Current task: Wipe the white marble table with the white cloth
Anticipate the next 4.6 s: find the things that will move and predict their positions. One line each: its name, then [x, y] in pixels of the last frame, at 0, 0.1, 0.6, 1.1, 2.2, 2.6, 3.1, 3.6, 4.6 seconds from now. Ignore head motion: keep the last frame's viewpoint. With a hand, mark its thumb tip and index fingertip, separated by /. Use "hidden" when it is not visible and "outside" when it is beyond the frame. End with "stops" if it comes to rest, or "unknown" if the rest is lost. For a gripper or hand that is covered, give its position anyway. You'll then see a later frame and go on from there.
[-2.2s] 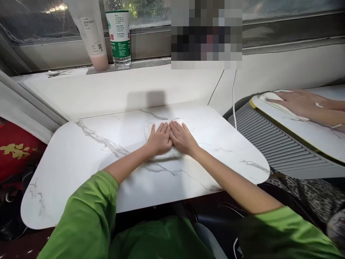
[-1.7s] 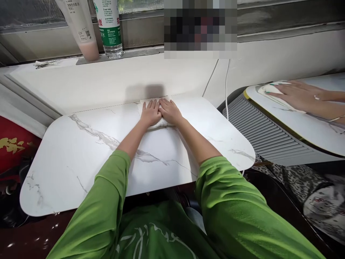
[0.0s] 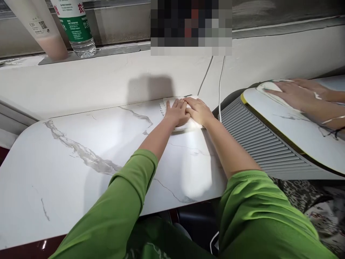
folded white cloth: [183, 115] [182, 115] [190, 134] [174, 170] [148, 141] [137, 170] [117, 129] [111, 144] [77, 136]
left hand: [188, 113]/[186, 102] [187, 110]/[185, 100] [193, 134]/[190, 119] [179, 171]/[178, 152] [149, 138]/[148, 125] [137, 169]/[137, 151] [113, 123]/[114, 114] [108, 138]/[109, 127] [70, 127]/[75, 122]
right hand: [186, 109]/[181, 100] [185, 106]/[180, 98] [190, 128]/[187, 115] [177, 163]/[172, 145] [149, 132]/[145, 124] [143, 168]/[135, 152] [117, 126]/[115, 117] [110, 143]/[109, 130] [74, 136]/[74, 125]

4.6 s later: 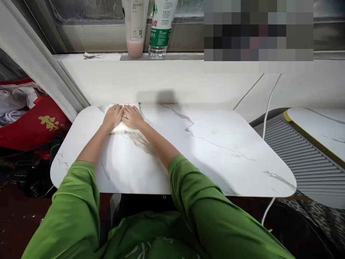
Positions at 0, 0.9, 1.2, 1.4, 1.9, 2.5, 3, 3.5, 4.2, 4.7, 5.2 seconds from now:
folded white cloth: [123, 119] [86, 158] [95, 137] [114, 118] [138, 129] [172, 154] [176, 116] [193, 144] [198, 121] [204, 131] [251, 167]
left hand: [121, 109]/[123, 107] [81, 150]/[86, 139] [92, 130]/[96, 123] [110, 111]/[114, 107] [137, 122]/[137, 115] [176, 155]/[176, 134] [179, 110]/[177, 100] [202, 142]/[195, 127] [205, 119]/[203, 109] [215, 126]/[210, 116] [266, 165]/[254, 145]
right hand: [123, 118]/[122, 109] [81, 161]/[84, 143] [93, 135]/[92, 125] [113, 114]/[111, 108] [139, 128]/[135, 118] [176, 146]/[165, 133] [178, 106]/[173, 101] [199, 136]/[192, 127] [203, 110]/[197, 109] [213, 121]/[206, 115] [258, 155]/[246, 143]

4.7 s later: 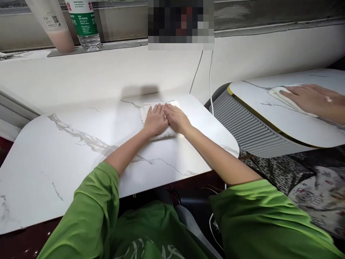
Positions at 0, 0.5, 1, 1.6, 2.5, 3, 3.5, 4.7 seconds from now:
folded white cloth: [162, 122] [201, 146] [182, 108] [179, 136] [140, 111] [141, 128] [127, 163] [107, 145]
left hand: [168, 116]/[164, 106] [210, 143]/[200, 126] [186, 104]/[181, 94] [187, 133]/[184, 119] [142, 103]/[140, 99] [143, 119]/[141, 110] [131, 157]/[128, 139] [109, 140]/[106, 128]
right hand: [165, 110]/[161, 106] [203, 135]/[195, 125] [183, 98]/[178, 95] [182, 127]/[179, 118] [142, 99]/[137, 101] [143, 116]/[140, 111] [125, 153]/[123, 140] [109, 137]/[104, 127]

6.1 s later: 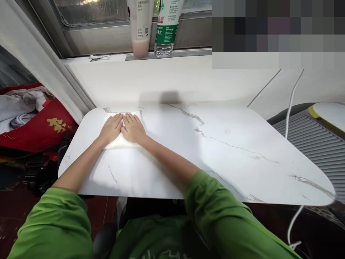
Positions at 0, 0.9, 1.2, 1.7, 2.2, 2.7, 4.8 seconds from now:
folded white cloth: [123, 130] [103, 126] [114, 123] [137, 162] [159, 133] [180, 132] [200, 137]
left hand: [121, 122]/[123, 115] [102, 118]/[104, 113] [113, 114]/[114, 109] [140, 156]/[136, 142] [160, 127]/[159, 117] [181, 126]/[179, 116] [201, 131]/[199, 120]
right hand: [123, 126]/[124, 116] [103, 121]/[103, 113] [114, 118]/[114, 110] [141, 158]/[135, 143] [162, 126]/[158, 116] [183, 127]/[179, 117] [226, 134]/[210, 122]

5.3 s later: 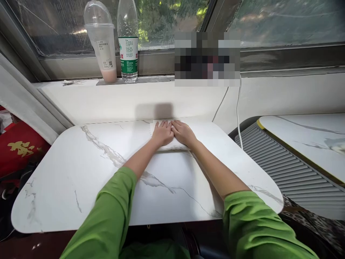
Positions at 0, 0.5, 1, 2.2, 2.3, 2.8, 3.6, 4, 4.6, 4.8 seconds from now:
folded white cloth: [170, 137] [169, 167] [134, 148] [176, 146] [178, 140] [197, 157] [215, 147] [208, 132] [181, 161] [169, 178]
left hand: [172, 131]/[171, 124] [173, 162]/[173, 148] [135, 141]/[137, 133] [181, 139]/[177, 130] [180, 133]/[177, 125] [200, 149]/[192, 139] [218, 138]/[215, 131] [208, 125]/[206, 120] [187, 154]/[185, 143] [172, 170]/[172, 156]
right hand: [173, 128]/[170, 123] [175, 157]/[171, 146] [137, 137]/[136, 132] [183, 136]/[175, 131] [183, 131]/[176, 126] [204, 148]/[191, 141] [223, 137]/[212, 131] [212, 124]/[208, 120] [189, 153]/[184, 143] [175, 169]/[169, 156]

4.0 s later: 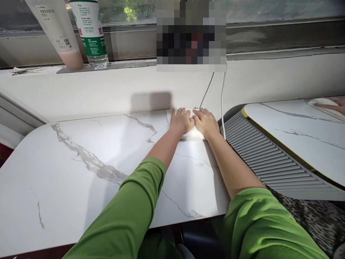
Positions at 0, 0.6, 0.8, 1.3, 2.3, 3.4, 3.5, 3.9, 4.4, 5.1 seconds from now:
folded white cloth: [190, 124] [161, 159] [146, 178] [129, 140] [111, 170] [78, 150] [80, 143] [70, 146] [12, 211] [75, 140]
left hand: [189, 118]/[188, 112] [165, 151]/[165, 139] [148, 170]/[150, 154] [127, 134]/[130, 125] [110, 163]/[111, 150] [75, 144]/[80, 134] [76, 137]/[82, 128] [68, 138]/[75, 129] [10, 203]/[23, 178] [72, 136]/[79, 127]
right hand: [194, 116]/[191, 111] [168, 149]/[164, 138] [152, 169]/[147, 154] [131, 133]/[127, 125] [114, 162]/[112, 150] [78, 144]/[79, 134] [80, 136]/[81, 128] [70, 134]/[71, 129] outside/[20, 177] [73, 134]/[77, 125]

